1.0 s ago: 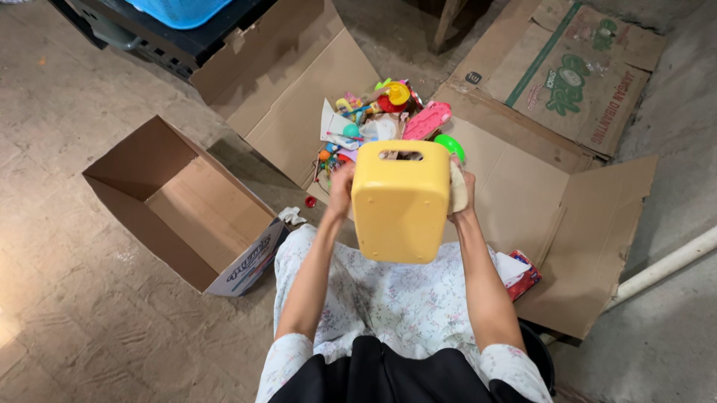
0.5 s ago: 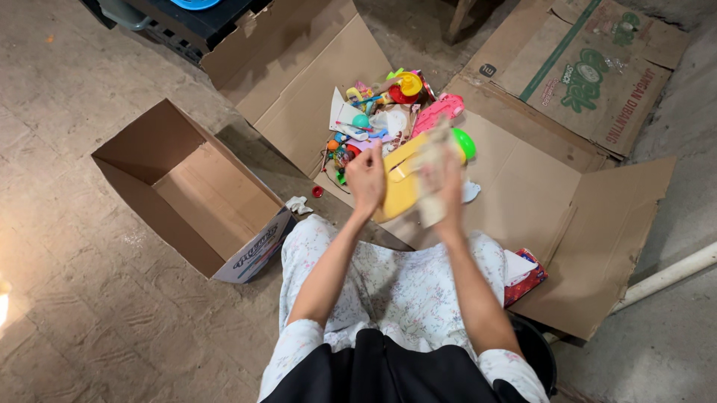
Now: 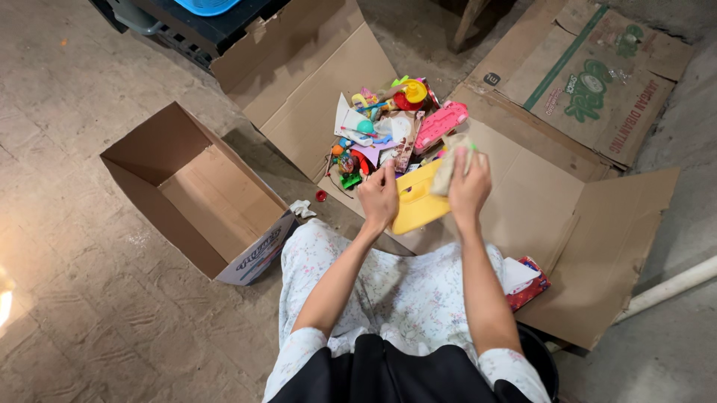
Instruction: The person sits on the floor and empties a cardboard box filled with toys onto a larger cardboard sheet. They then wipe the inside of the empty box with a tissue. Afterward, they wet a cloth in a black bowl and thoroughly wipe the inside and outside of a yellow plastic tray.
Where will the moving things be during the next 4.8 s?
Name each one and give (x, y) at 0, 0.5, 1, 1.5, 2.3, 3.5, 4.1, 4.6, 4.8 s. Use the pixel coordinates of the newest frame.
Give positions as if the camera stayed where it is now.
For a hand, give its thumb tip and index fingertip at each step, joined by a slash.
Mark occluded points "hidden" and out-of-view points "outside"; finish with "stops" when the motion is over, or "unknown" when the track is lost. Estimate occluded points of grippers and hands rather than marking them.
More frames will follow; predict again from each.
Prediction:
yellow plastic tray: (420, 197) (412, 194) (404, 177) (405, 203) (429, 181) (402, 159) (344, 150) (364, 144) (364, 143)
beige wiping cloth: (450, 166) (443, 148) (402, 191) (436, 167) (422, 179) (393, 160) (361, 215) (406, 200) (417, 193)
left hand: (391, 164)/(391, 182) (381, 166)/(385, 182) (359, 153)/(369, 179) (366, 153)/(368, 177) (373, 154)/(377, 174) (338, 161)/(351, 159) (311, 147)/(325, 159) (372, 189)/(363, 188) (335, 156)/(318, 150)
right hand: (460, 151)/(463, 150) (443, 137)/(447, 147) (388, 205)/(386, 193) (442, 160)/(438, 153) (387, 190)/(398, 171) (383, 169)/(380, 158) (373, 186)/(372, 183) (393, 170)/(398, 169) (395, 162)/(400, 159)

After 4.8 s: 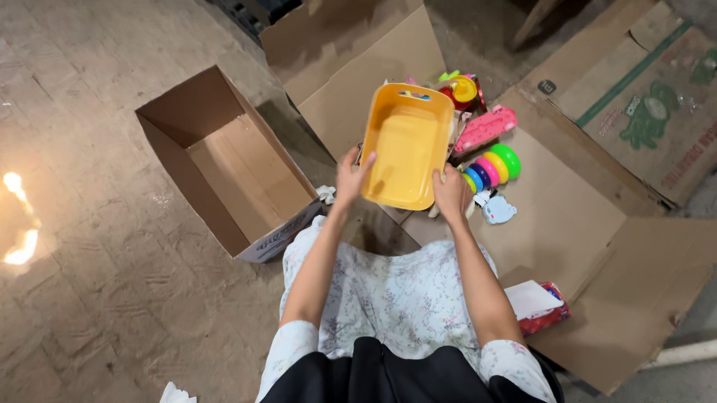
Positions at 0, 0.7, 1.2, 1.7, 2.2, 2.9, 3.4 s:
yellow plastic tray: (406, 146) (445, 168) (452, 146) (481, 174) (474, 168) (488, 177) (505, 166)
beige wiping cloth: (453, 206) (435, 138) (411, 184) (462, 135) (422, 193) (426, 208) (468, 210)
left hand: (373, 155)/(356, 146) (402, 175)/(397, 151) (401, 151)/(407, 138) (433, 184)/(427, 153) (420, 174)/(421, 145) (438, 185)/(434, 150) (451, 188)/(445, 148)
right hand: (435, 171)/(440, 167) (428, 139)/(442, 123) (413, 188)/(406, 171) (471, 125)/(467, 118) (428, 203)/(422, 180) (420, 211)/(416, 195) (456, 205)/(463, 200)

